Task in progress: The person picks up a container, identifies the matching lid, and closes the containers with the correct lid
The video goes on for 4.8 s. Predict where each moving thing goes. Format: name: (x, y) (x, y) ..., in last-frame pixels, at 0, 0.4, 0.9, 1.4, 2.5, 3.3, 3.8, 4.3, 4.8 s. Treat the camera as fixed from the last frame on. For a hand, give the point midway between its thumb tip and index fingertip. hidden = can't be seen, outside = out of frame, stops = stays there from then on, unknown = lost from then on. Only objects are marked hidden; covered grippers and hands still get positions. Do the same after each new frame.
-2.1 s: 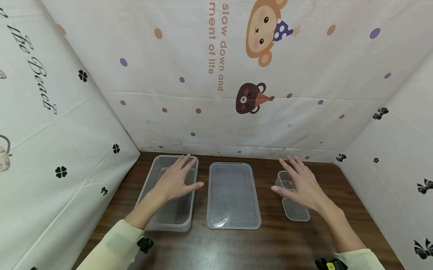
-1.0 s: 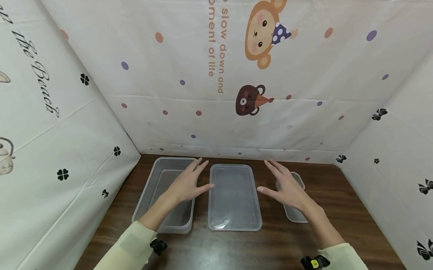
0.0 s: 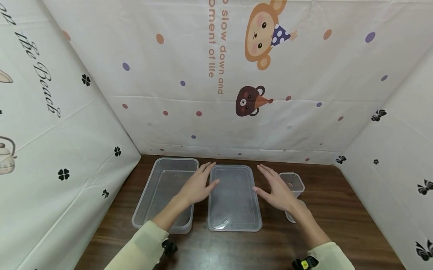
left hand: (218, 173) (220, 175) (220, 179) (221, 181) (219, 185) (219, 186) (219, 185) (218, 184) (219, 181)
right hand: (258, 178) (255, 179) (254, 183) (255, 185) (256, 189) (254, 190) (254, 189) (254, 188) (256, 186)

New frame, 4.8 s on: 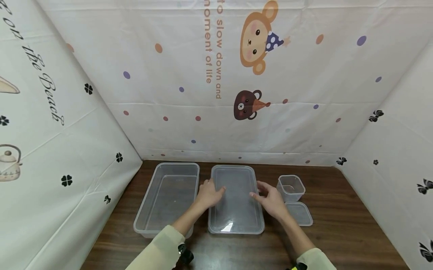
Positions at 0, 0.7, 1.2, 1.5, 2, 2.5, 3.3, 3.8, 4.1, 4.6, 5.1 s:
large clear rectangular plastic lid: (235, 198) (236, 195) (238, 198) (238, 197) (240, 196) (239, 197) (238, 195) (238, 191) (237, 189) (237, 186) (236, 184)
left hand: (219, 184) (215, 180) (214, 182) (213, 182) (215, 183) (215, 185) (216, 183) (215, 180) (214, 178) stops
right hand: (256, 189) (259, 185) (263, 185) (263, 184) (264, 186) (263, 187) (263, 185) (264, 182) (264, 180) (263, 177) (264, 176)

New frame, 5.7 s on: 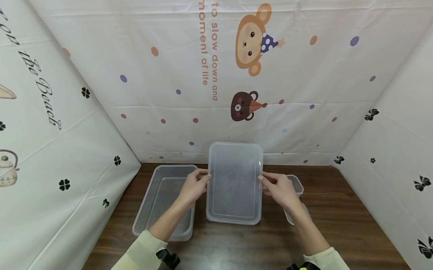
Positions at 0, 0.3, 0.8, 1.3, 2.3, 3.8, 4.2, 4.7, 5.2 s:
large clear rectangular plastic lid: (235, 183) (235, 180) (234, 174) (234, 172) (234, 172) (234, 175) (234, 176) (235, 177) (236, 180)
left hand: (211, 175) (210, 173) (206, 167) (205, 166) (203, 166) (206, 172) (207, 170) (208, 175) (208, 181)

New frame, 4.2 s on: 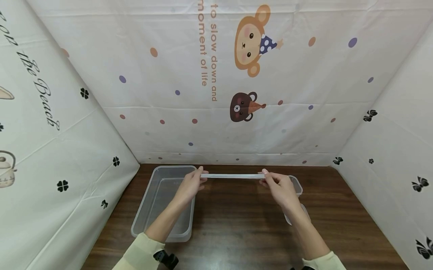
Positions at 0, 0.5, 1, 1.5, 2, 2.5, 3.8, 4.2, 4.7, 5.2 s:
large clear rectangular plastic lid: (233, 176) (234, 178) (235, 181) (235, 185) (236, 188) (234, 190) (210, 191) (203, 192) (196, 191) (190, 189)
left hand: (206, 171) (207, 176) (207, 181) (208, 189) (210, 192) (209, 189) (184, 190) (177, 190) (170, 190) (164, 188)
right hand: (263, 174) (265, 174) (264, 179) (265, 182) (265, 184) (263, 187) (238, 190) (231, 191) (224, 189) (218, 188)

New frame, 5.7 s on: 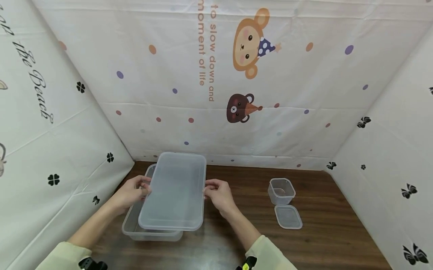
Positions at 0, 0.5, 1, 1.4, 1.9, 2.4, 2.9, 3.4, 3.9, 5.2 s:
large clear rectangular plastic lid: (177, 189) (168, 190) (163, 191) (159, 192) (159, 194) stops
left hand: (150, 186) (141, 188) (135, 189) (131, 189) (132, 190) (134, 192) stops
right hand: (204, 189) (196, 189) (189, 190) (186, 190) (185, 192) (187, 193) stops

